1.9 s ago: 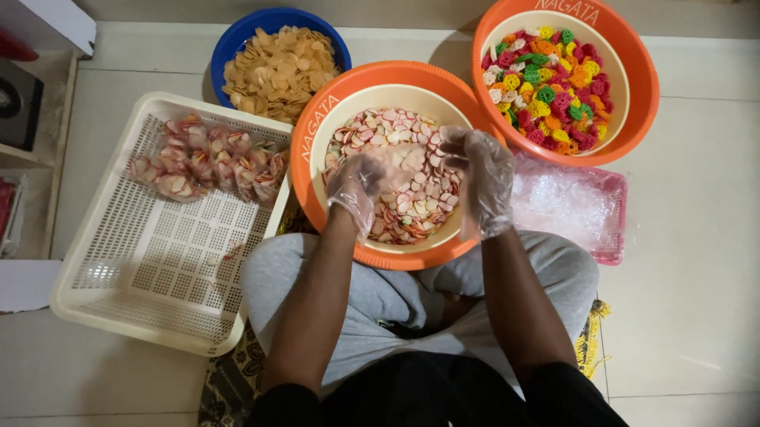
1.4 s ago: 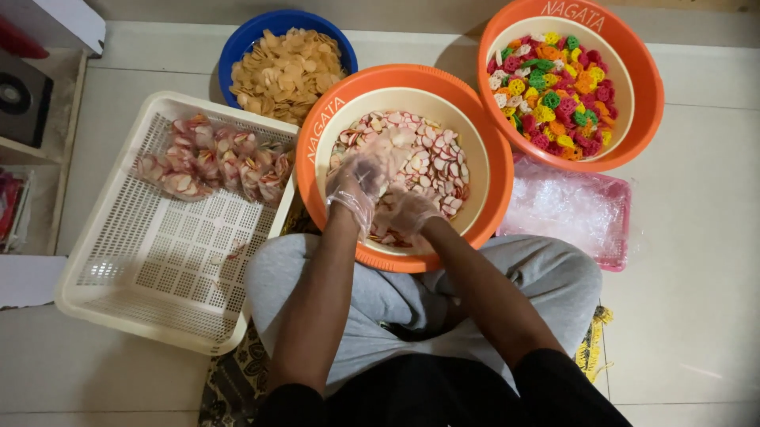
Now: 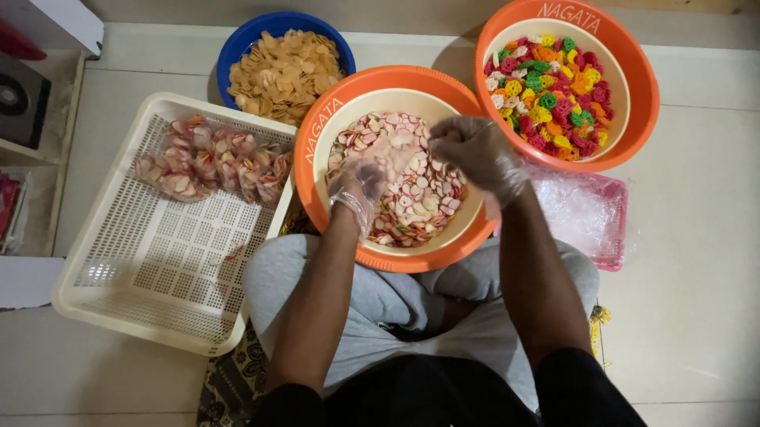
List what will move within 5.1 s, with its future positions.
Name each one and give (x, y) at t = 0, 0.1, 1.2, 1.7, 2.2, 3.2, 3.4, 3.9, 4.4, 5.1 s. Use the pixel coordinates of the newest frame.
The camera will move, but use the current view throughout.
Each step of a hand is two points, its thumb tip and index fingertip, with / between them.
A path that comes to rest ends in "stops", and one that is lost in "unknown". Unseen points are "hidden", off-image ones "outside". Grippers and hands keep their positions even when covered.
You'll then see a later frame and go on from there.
clear plastic bag for pink-edged crackers: (389, 158) (390, 158) (399, 165) (397, 163) (383, 154) (378, 152) (387, 155) (397, 167) (393, 155) (349, 148)
left hand: (360, 161)/(361, 165) (368, 164)/(369, 166) (381, 167)/(384, 171) (382, 168)/(382, 172) (363, 160)/(353, 162) (360, 156)/(364, 165) (366, 157)/(367, 165) (381, 166)/(380, 176) (370, 162)/(374, 170) (330, 151)/(336, 162)
right hand: (431, 149)/(430, 134) (425, 146)/(423, 132) (411, 133)/(403, 127) (416, 111)/(412, 104) (379, 213)/(392, 203) (408, 200)/(401, 202) (433, 153)/(435, 138) (408, 151)/(394, 132) (418, 100)/(416, 101) (346, 215)/(347, 204)

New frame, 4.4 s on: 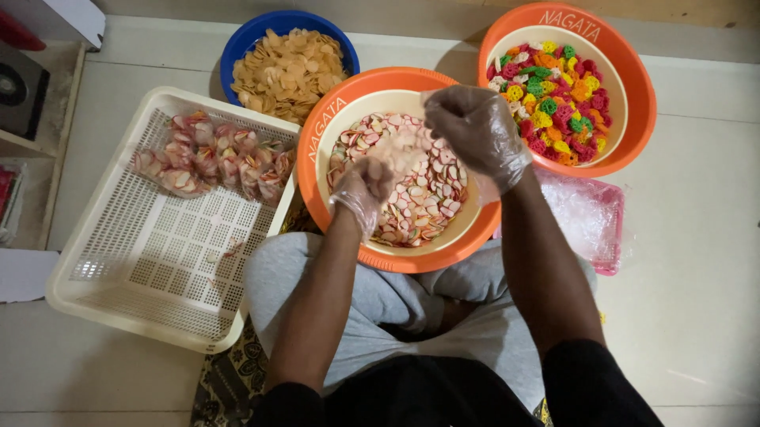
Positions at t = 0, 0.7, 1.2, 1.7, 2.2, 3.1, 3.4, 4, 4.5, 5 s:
clear plastic bag for pink-edged crackers: (397, 155) (354, 147) (364, 147) (371, 151) (377, 152) (399, 166) (392, 170) (394, 169) (400, 169) (381, 153)
left hand: (374, 162)/(378, 170) (334, 150)/(340, 161) (343, 153)/(345, 159) (352, 154)/(352, 164) (356, 158)/(353, 166) (376, 169)/(380, 178) (375, 169)/(381, 179) (377, 160)/(372, 177) (386, 161)/(377, 183) (356, 142)/(363, 149)
right hand: (426, 101)/(423, 102) (346, 214)/(348, 204) (360, 229)/(363, 223) (366, 228)/(371, 227) (389, 205)/(386, 189) (415, 114)/(419, 101) (399, 146)/(409, 131) (415, 143)/(425, 123) (416, 129)/(411, 121) (390, 192)/(400, 162)

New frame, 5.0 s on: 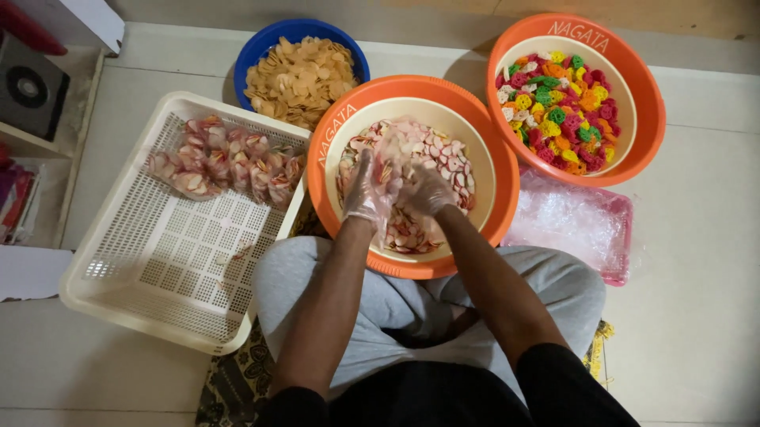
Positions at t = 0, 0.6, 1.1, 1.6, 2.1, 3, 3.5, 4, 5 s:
clear plastic bag for pink-edged crackers: (391, 159) (389, 155) (388, 157) (397, 157) (404, 161) (406, 167) (406, 163) (402, 163) (383, 150)
left hand: (367, 148)/(374, 154) (369, 150)/(375, 159) (371, 148)/(372, 159) (374, 150)/(375, 160) (378, 155)/(379, 164) (389, 156)/(384, 169) (386, 156)/(391, 167) (378, 153)/(392, 163) (362, 142)/(372, 143)
right hand: (398, 197)/(408, 167) (378, 203)/(380, 196) (389, 215)/(387, 216) (440, 159)/(446, 148) (430, 148)/(437, 131) (429, 152)/(426, 138) (430, 146)/(421, 132) (436, 112)/(436, 110) (397, 147)/(400, 150)

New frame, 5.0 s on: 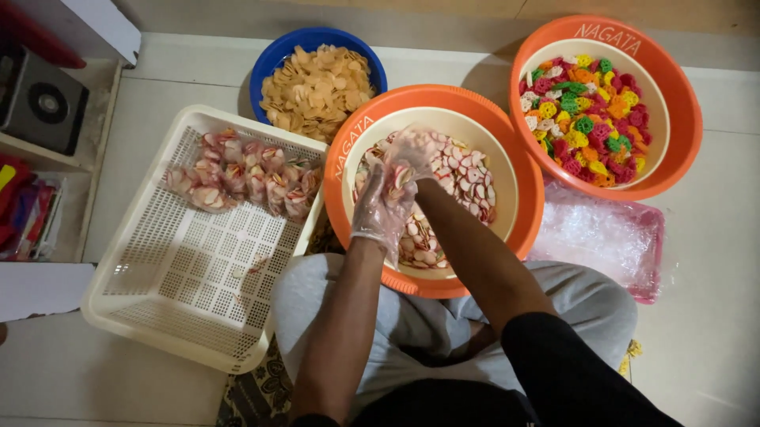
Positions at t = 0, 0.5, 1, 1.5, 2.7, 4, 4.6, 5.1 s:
clear plastic bag for pink-edged crackers: (401, 168) (393, 165) (397, 175) (403, 177) (408, 185) (410, 171) (416, 169) (409, 166)
left hand: (379, 161)/(390, 161) (373, 158)/(385, 162) (378, 165)/(385, 172) (384, 166)/(390, 174) (388, 170)/(407, 177) (370, 164)/(392, 175) (403, 175)/(400, 165) (392, 170)/(398, 166)
right hand: (412, 155)/(415, 158) (400, 195)/(403, 194) (427, 197)/(425, 185) (465, 160)/(465, 150) (426, 169)/(412, 154) (471, 179)/(467, 166) (453, 191)/(459, 187) (457, 191)/(454, 192)

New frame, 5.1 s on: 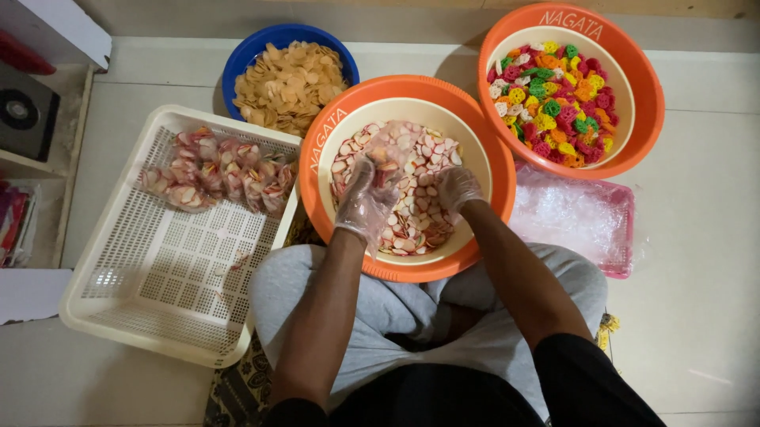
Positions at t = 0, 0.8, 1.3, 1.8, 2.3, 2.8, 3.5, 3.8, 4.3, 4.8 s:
left hand: (370, 160)/(377, 157) (369, 160)/(376, 157) (372, 160)/(380, 161) (379, 161)/(389, 167) (360, 157)/(381, 156) (366, 155)/(378, 160) (366, 161)/(376, 161) (366, 163)/(375, 159) (345, 153)/(367, 157) (342, 149)/(364, 155)
right hand: (441, 183)/(439, 184) (440, 179)/(444, 176) (430, 127)/(435, 116) (413, 143)/(398, 133) (401, 159)/(387, 128) (401, 146)/(381, 103) (392, 209)/(404, 187) (387, 233)/(395, 216) (381, 237)/(392, 234) (387, 228)/(391, 226)

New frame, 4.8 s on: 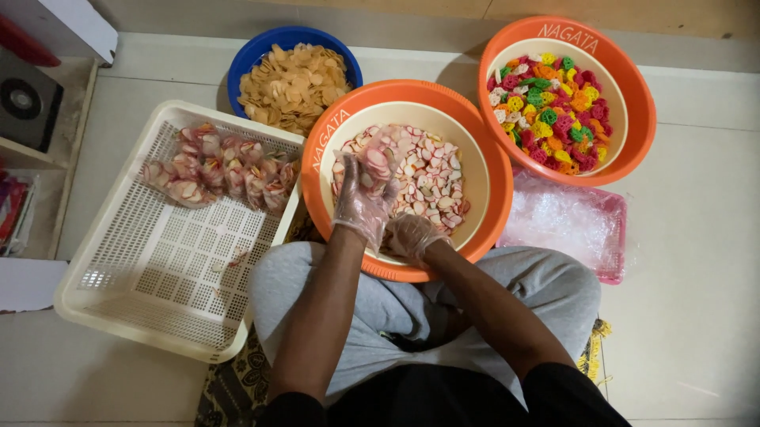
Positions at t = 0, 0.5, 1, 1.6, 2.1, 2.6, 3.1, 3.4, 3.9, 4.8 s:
handful of pink-edged crackers: hidden hidden hidden (427, 175) (409, 117) (401, 129) hidden hidden hidden hidden
left hand: (347, 147)/(368, 154) (349, 146)/(369, 153) (346, 147)/(367, 153) (352, 149)/(370, 156) (352, 151)/(368, 162) (350, 150)/(366, 162) (346, 145)/(365, 161) (350, 150)/(366, 170) (344, 145)/(361, 159) (347, 146)/(362, 160)
right hand: (386, 229)/(390, 227) (395, 228)/(396, 224) (392, 250)/(401, 244) (417, 181)/(421, 169) (389, 119)/(398, 98) (385, 125)/(389, 111) (383, 128)/(384, 130) (382, 154)/(382, 147) (406, 206)/(409, 190) (403, 218)/(404, 216)

